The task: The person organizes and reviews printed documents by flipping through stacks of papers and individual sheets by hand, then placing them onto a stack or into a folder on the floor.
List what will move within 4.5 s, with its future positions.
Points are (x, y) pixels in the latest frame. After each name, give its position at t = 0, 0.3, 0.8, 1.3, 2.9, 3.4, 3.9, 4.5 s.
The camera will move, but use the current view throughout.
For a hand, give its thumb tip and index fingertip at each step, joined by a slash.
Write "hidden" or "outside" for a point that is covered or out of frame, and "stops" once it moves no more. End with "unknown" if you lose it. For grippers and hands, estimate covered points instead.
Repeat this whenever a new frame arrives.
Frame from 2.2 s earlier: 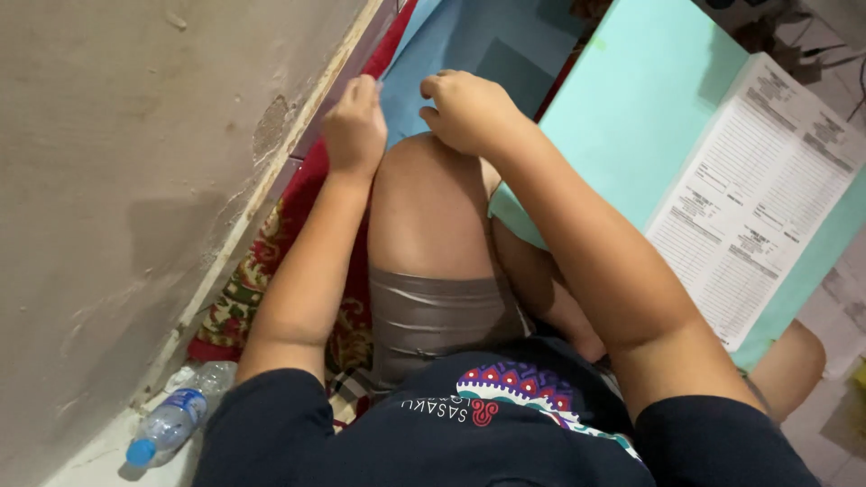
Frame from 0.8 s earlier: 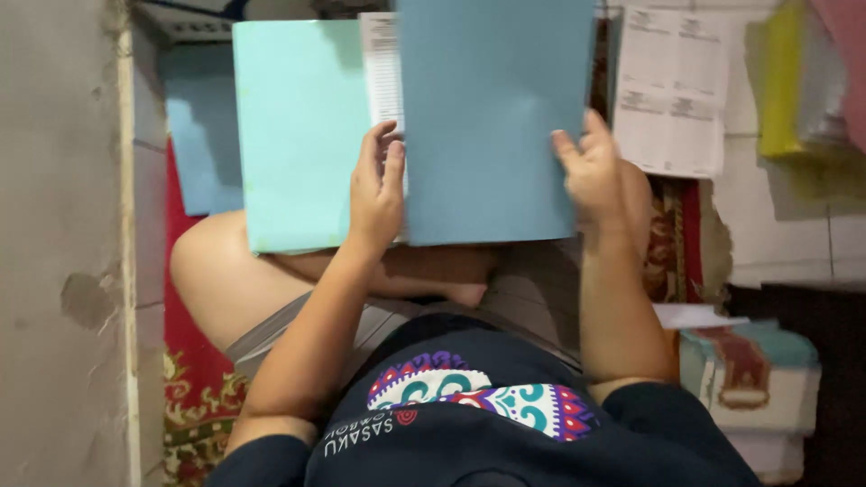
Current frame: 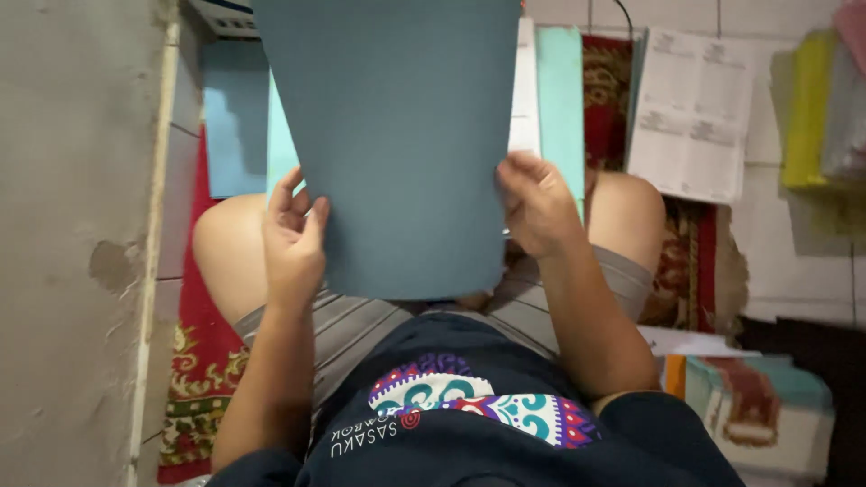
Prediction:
blue cover sheet: (399, 135) (309, 171) (363, 146) (398, 191) (678, 143) (678, 154) (686, 117) (686, 117)
blue cover sheet: hidden hidden (203, 164) (238, 123) hidden hidden (226, 122) (226, 122)
batch of white printed forms: (524, 88) (524, 88) (524, 88) (524, 88) (524, 88) (524, 88) (524, 88) (450, 123)
left hand: (318, 200)/(306, 167) (248, 240)/(236, 210) (153, 212)/(138, 217) (171, 127)/(178, 124) (629, 248)/(605, 239) (519, 316)/(504, 301) (531, 173)/(528, 168) (505, 158)/(505, 151)
right hand: (505, 169)/(500, 156) (379, 243)/(381, 238) (388, 183)/(395, 172) (423, 216)/(423, 167) (747, 116)/(753, 113) (744, 129)/(756, 124) (585, 198)/(587, 186) (527, 232)/(538, 233)

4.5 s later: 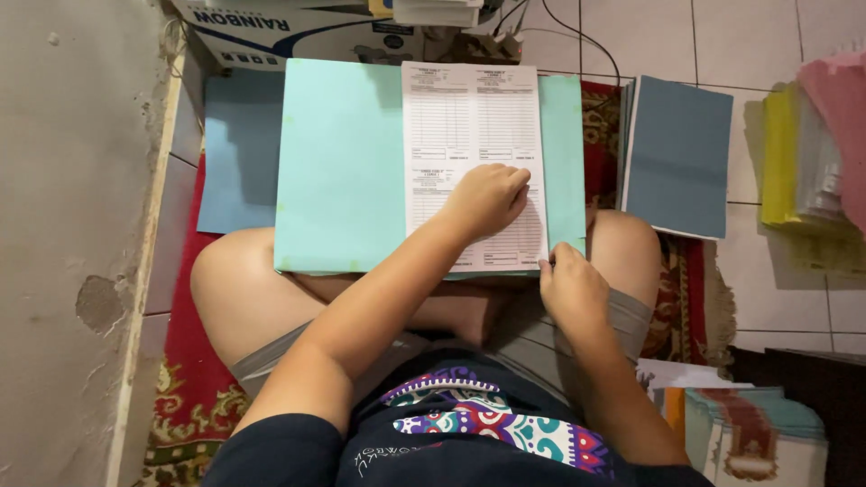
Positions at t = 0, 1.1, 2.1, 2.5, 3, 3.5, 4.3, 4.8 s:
left hand: (523, 192)/(523, 186) (521, 181)/(511, 181) (503, 147)/(503, 158) (510, 148)/(491, 177) (518, 165)/(491, 186) (515, 154)/(491, 181) (513, 151)/(491, 178) (522, 161)/(508, 170)
right hand: (542, 264)/(554, 264) (534, 253)/(546, 246) (516, 258)/(520, 252) (529, 267)/(530, 263) stops

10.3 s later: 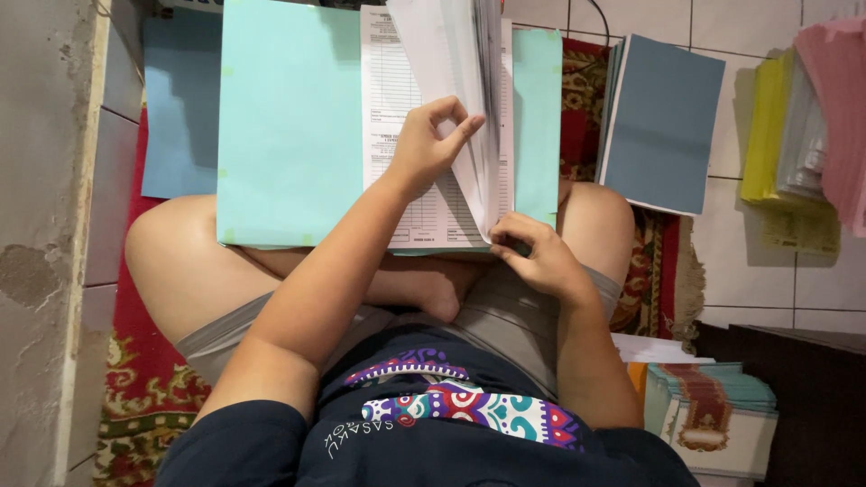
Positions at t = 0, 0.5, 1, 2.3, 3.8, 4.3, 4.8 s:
left hand: (482, 119)/(467, 132) (480, 117)/(467, 131) (462, 126)/(472, 118) (472, 115)/(462, 118) (478, 115)/(470, 125) (473, 118)/(462, 113) (485, 116)/(471, 122)

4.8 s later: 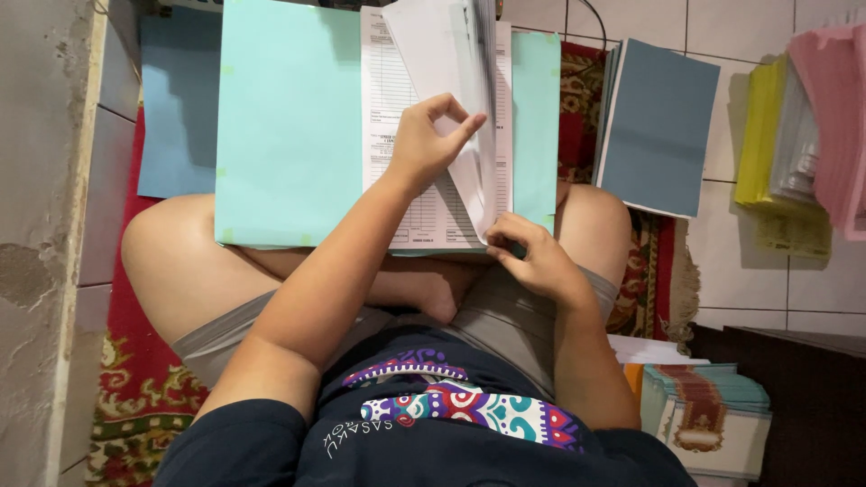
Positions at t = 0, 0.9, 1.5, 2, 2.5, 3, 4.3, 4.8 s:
left hand: (484, 118)/(471, 124) (477, 116)/(471, 123) (478, 116)/(473, 116) (481, 114)/(469, 117) (479, 115)/(468, 115) (485, 120)/(472, 113) (470, 119)/(476, 104) (455, 106)/(464, 111)
right hand: (490, 253)/(487, 246) (488, 252)/(486, 246) (490, 248)/(489, 249) (491, 248)/(490, 248) (491, 247)/(489, 248) (488, 253)/(484, 245) (491, 248)/(488, 248) (478, 246)/(507, 195)

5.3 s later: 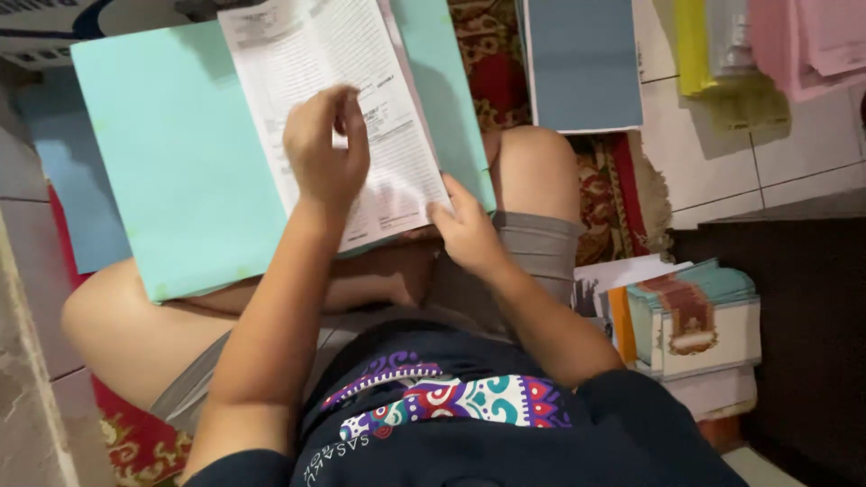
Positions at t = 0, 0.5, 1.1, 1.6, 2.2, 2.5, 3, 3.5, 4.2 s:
batch of white printed forms: (338, 119) (573, 73) (572, 53) stops
batch of white printed forms: (355, 91) (355, 91) (355, 91) (355, 91) (355, 91) (355, 91) (295, 144) (293, 144) (300, 140)
left hand: (346, 104)/(358, 100) (406, 156)/(408, 150) (397, 163)/(403, 154) (375, 148)/(384, 145) stops
right hand: (433, 202)/(423, 180) (622, 125)/(635, 106) (615, 132)/(619, 123) (436, 212)/(453, 207) (440, 210)/(451, 198) (446, 211)/(452, 207) (431, 209)/(439, 206) (425, 215)/(427, 209) (430, 218)/(430, 212)

